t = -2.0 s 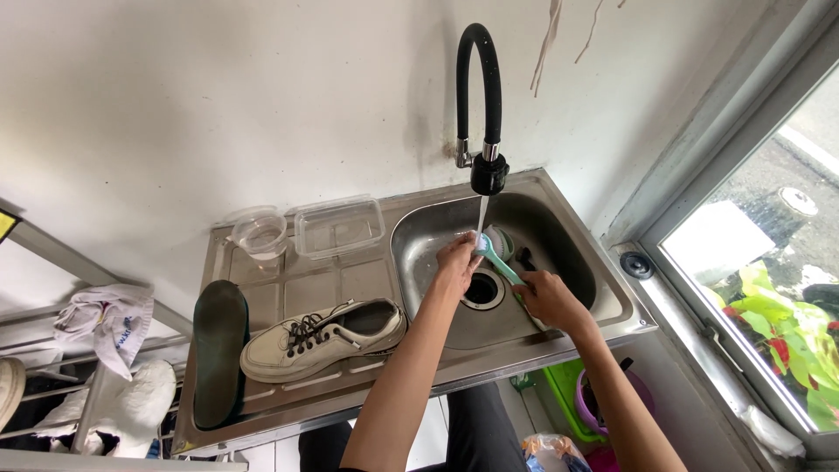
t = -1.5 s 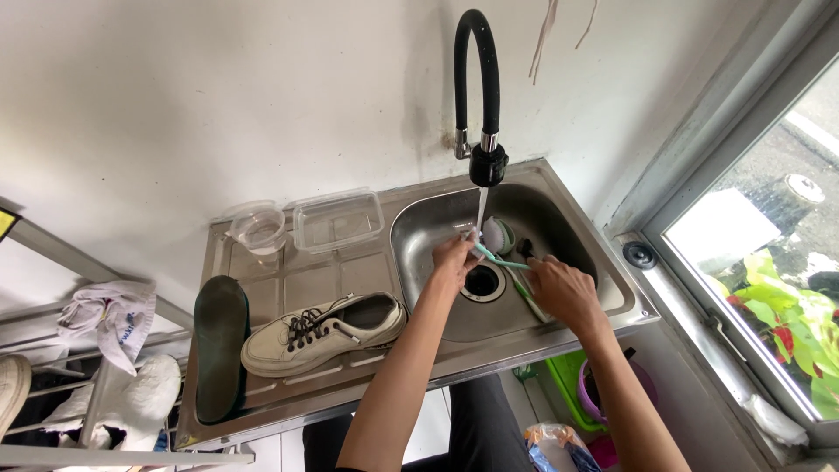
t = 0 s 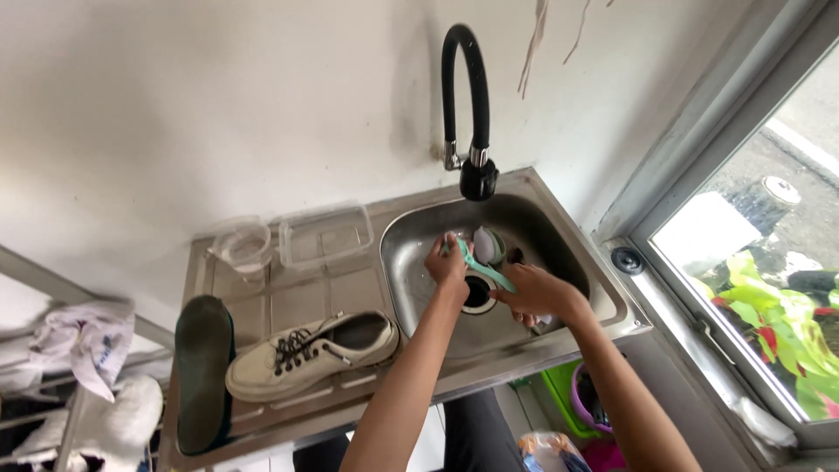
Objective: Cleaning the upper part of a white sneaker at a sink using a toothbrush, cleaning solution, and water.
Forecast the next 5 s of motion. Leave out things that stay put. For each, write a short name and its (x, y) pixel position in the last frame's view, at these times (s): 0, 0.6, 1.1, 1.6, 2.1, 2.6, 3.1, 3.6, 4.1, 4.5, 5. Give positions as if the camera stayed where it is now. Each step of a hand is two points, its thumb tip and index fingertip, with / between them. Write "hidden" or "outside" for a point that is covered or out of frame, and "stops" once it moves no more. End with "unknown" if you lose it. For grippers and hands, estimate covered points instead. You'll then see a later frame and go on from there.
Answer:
teal long-handled brush: (497, 277) (498, 271) (523, 257) (535, 253) hidden hidden hidden hidden hidden hidden (524, 275)
pale green scrub brush with white bristles: (488, 245) (488, 245) (488, 245) (488, 245) (491, 237) (474, 246) (492, 244) (488, 226) (476, 232) (439, 283) (429, 284)
white sneaker with dark laces: (312, 354) (312, 354) (312, 354) (312, 354) (312, 354) (312, 354) (312, 354) (312, 354) (312, 354) (312, 354) (333, 340)
left hand: (455, 229)/(449, 229) (465, 228)/(467, 248) (474, 281)/(461, 232) (511, 368)/(503, 337) (511, 371)/(497, 327) (513, 371)/(499, 327) (518, 372)/(498, 326) (512, 361)/(496, 331) (497, 356)/(498, 324) (345, 379)/(308, 327) (336, 371)/(304, 320)
right hand: (490, 298)/(510, 310) (501, 270)/(510, 299) (524, 264)/(524, 265) (545, 263)/(537, 259) (501, 246)/(493, 242) (481, 265)/(476, 227) (481, 225)/(478, 226) (486, 226)/(485, 207) (484, 237)/(481, 210) (451, 267)/(438, 250) (433, 252)/(424, 256)

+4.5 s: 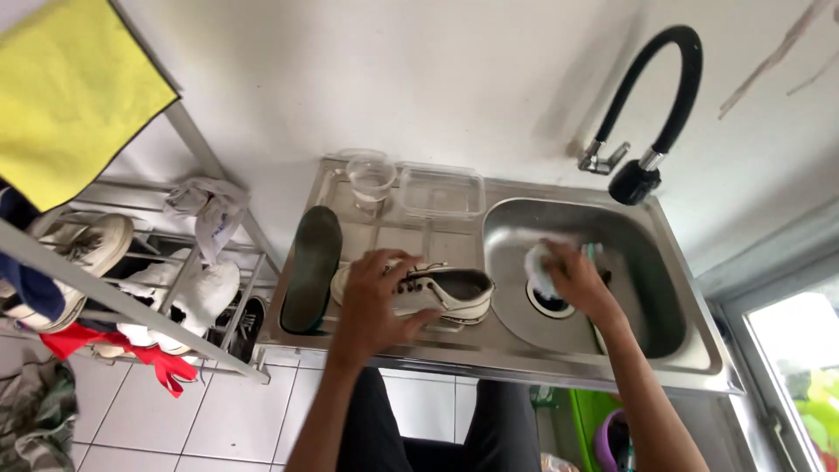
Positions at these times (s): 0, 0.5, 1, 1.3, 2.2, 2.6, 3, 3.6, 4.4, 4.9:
pale green scrub brush with white bristles: (543, 269) (532, 266) (564, 259) (575, 236) (600, 223) (574, 256) (583, 250) (630, 210) (606, 239) (575, 254)
white sneaker with dark laces: (414, 291) (424, 285) (424, 278) (428, 276) (427, 276) (431, 275) stops
left hand: (441, 318)/(423, 260) (420, 311)/(408, 257) (424, 302)/(409, 248) (430, 301)/(408, 249) stops
right hand: (548, 261)/(543, 241) (540, 240)/(524, 242) (577, 244)/(555, 246) (568, 229)/(578, 220) (587, 209)/(614, 198) (577, 238)/(566, 244) (586, 227)/(572, 235) (591, 215)/(599, 196) (584, 246)/(589, 221) (557, 268)/(571, 234)

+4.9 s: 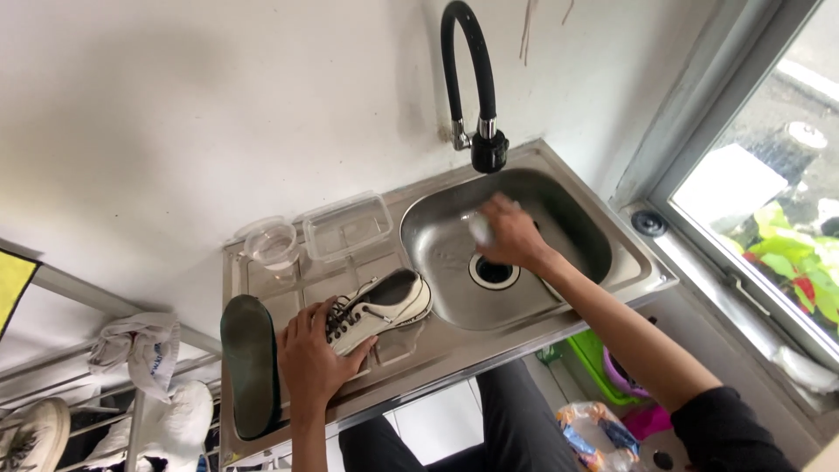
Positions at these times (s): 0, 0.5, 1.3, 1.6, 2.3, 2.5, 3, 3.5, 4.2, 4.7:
pale green scrub brush with white bristles: (481, 228) (478, 244) (419, 202) (449, 216) (360, 213) (350, 218) (345, 227) stops
left hand: (373, 337)/(333, 300) (372, 336)/(331, 302) (368, 339)/(327, 300) (366, 342)/(326, 302) (364, 339)/(327, 299) (364, 340)/(327, 299) (361, 340)/(325, 300) (363, 336)/(321, 299) (366, 330)/(309, 306) (368, 331)/(309, 307)
right hand: (479, 245)/(476, 208) (470, 267)/(474, 229) (424, 198)/(428, 178) (449, 219)/(455, 215) (354, 213)/(345, 202) (340, 217)/(333, 207) (341, 231)/(331, 219) stops

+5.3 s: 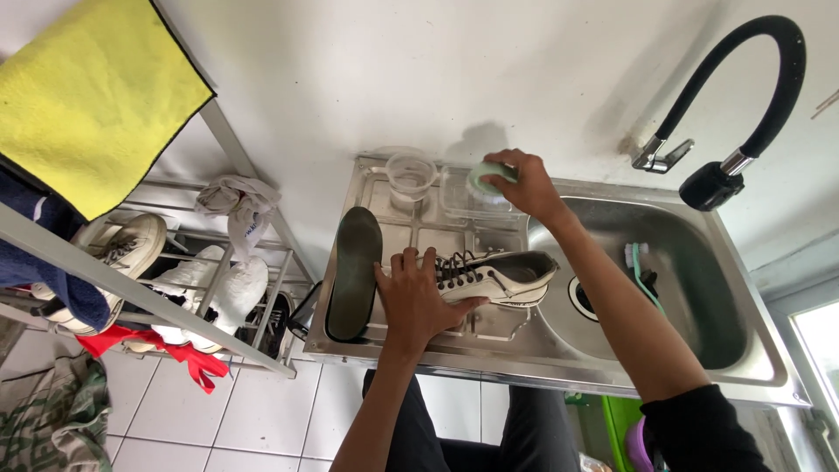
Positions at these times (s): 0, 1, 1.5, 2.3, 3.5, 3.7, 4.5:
pale green scrub brush with white bristles: (490, 181) (499, 182) (504, 188) (503, 165) (510, 192) (511, 191) (515, 212)
white sneaker with dark laces: (477, 279) (478, 280) (481, 289) (479, 296) (470, 290) stops
left hand: (482, 302)/(433, 252) (483, 303)/(433, 255) (475, 308)/(449, 255) (502, 310)/(492, 273) (463, 283)/(423, 246) (465, 303)/(433, 250) (447, 304)/(429, 252)
right hand: (484, 179)/(482, 160) (499, 160)/(502, 155) (513, 163)/(509, 170) (504, 162)/(507, 143) (512, 193)/(515, 172) (514, 193)/(516, 173) (516, 212)/(516, 191)

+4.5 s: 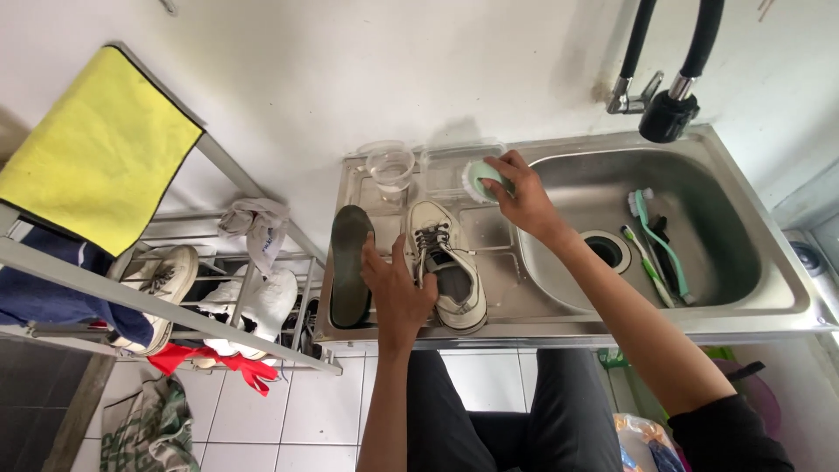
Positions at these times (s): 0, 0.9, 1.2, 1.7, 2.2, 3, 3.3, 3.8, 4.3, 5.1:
pale green scrub brush with white bristles: (484, 181) (479, 216) (471, 226) (460, 223) (492, 237) (467, 277) (463, 287) (483, 272) (479, 268) (490, 276)
white sneaker with dark laces: (444, 265) (450, 263) (445, 258) (416, 261) (449, 266) (454, 260) (457, 259) (461, 259) (454, 260) (459, 255)
left hand: (427, 278)/(405, 234) (437, 257)/(416, 227) (478, 288)/(455, 282) (402, 284)/(397, 295) (448, 284)/(441, 293) (439, 273)/(435, 282) (434, 272)/(445, 273) (463, 301)/(452, 281) (457, 299)/(446, 274) (455, 300)/(448, 271)
right hand: (485, 181)/(481, 160) (481, 210)/(473, 191) (473, 204)/(465, 193) (460, 195)/(457, 192) (476, 232)/(497, 229) (459, 294)/(464, 269) (453, 318)/(461, 294) (464, 287)/(472, 251) (465, 278)/(474, 246) (469, 286)/(486, 272)

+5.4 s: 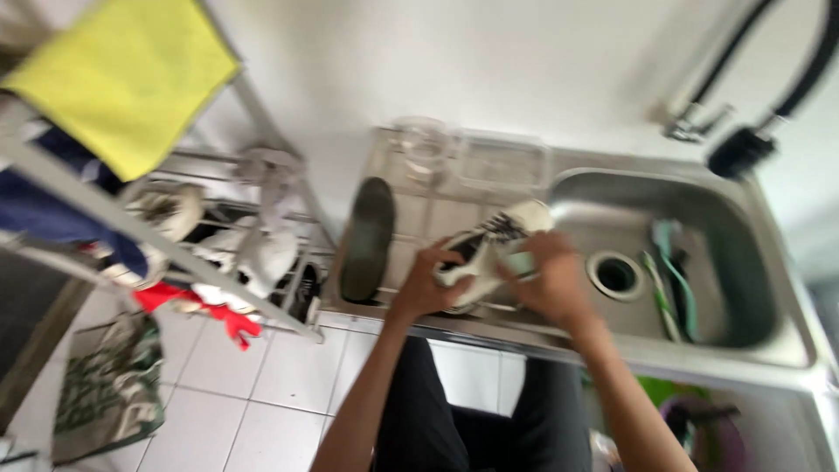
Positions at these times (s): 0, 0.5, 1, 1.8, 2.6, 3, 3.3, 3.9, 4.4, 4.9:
pale green scrub brush with white bristles: (520, 262) (541, 242) (501, 284) (541, 252) (519, 281) (515, 279) (525, 272) (537, 259) stops
left hand: (470, 278)/(464, 265) (475, 279)/(471, 272) (481, 279)/(477, 273) (503, 253)/(491, 243) (488, 271)/(513, 253) (498, 282)/(509, 252) (500, 279)/(512, 265) (496, 279)/(499, 265) (494, 277)/(500, 259) (491, 281)/(504, 248)
right hand: (498, 266)/(517, 256) (523, 259)/(540, 238) (482, 298)/(497, 287) (526, 257)/(543, 252) (510, 277)/(522, 263) (501, 287)/(510, 276) (506, 291)/(518, 261) (522, 268)/(534, 249) (522, 267)/(537, 247) (520, 259)/(536, 251)

